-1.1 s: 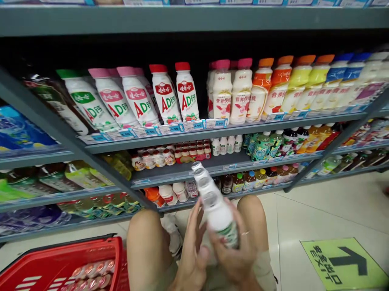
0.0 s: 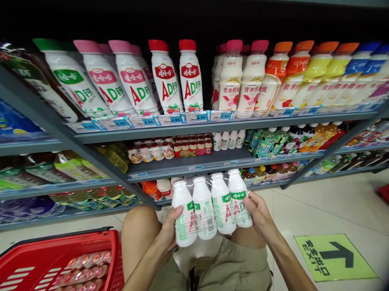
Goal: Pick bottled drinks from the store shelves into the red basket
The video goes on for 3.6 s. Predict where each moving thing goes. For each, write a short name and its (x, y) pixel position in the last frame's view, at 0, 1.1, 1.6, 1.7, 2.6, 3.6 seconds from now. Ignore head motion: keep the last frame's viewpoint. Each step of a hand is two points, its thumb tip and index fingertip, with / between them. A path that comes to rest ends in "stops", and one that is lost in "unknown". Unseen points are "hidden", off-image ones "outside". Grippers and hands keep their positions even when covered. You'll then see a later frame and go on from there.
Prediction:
white AD milk four-pack with green labels: (210, 207) (233, 145) stops
left hand: (183, 205)/(194, 200) (220, 150)/(219, 146) (218, 154)/(216, 151) (218, 154)/(216, 151) (219, 154)/(218, 151) (225, 162)/(227, 163)

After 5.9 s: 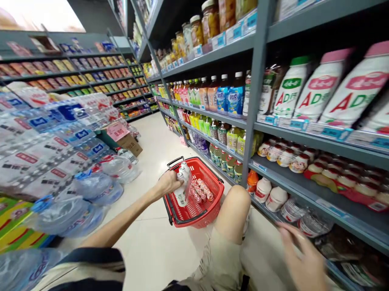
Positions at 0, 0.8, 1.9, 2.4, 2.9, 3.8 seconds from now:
white AD milk four-pack with green labels: (183, 183) (300, 211) outside outside outside outside
left hand: (180, 180)/(177, 185) (274, 199)/(274, 194) outside outside outside outside
right hand: (280, 232)/(277, 224) outside/(351, 235) outside outside outside outside

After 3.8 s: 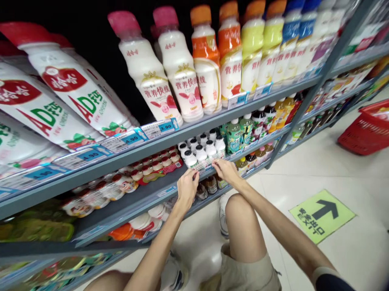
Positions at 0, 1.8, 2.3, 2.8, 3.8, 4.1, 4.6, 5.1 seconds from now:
red-wrapped pack of small yogurt drinks: hidden hidden hidden hidden (152, 241) (139, 240) (151, 241) (141, 270)

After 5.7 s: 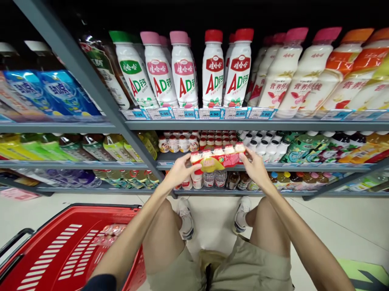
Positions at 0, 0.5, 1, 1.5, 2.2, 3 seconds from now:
red-wrapped pack of small yogurt drinks: (218, 158) (218, 152) (218, 151) (219, 151) stops
left hand: (203, 165)/(201, 158) (203, 156)/(202, 152) (204, 156)/(201, 152) (206, 155)/(201, 152) (206, 155)/(202, 152) (214, 163)/(215, 162)
right hand: (239, 154)/(240, 146) (236, 156)/(235, 153) (231, 157)/(228, 152) (230, 158)/(229, 152) (229, 158)/(229, 151) (229, 162)/(227, 162)

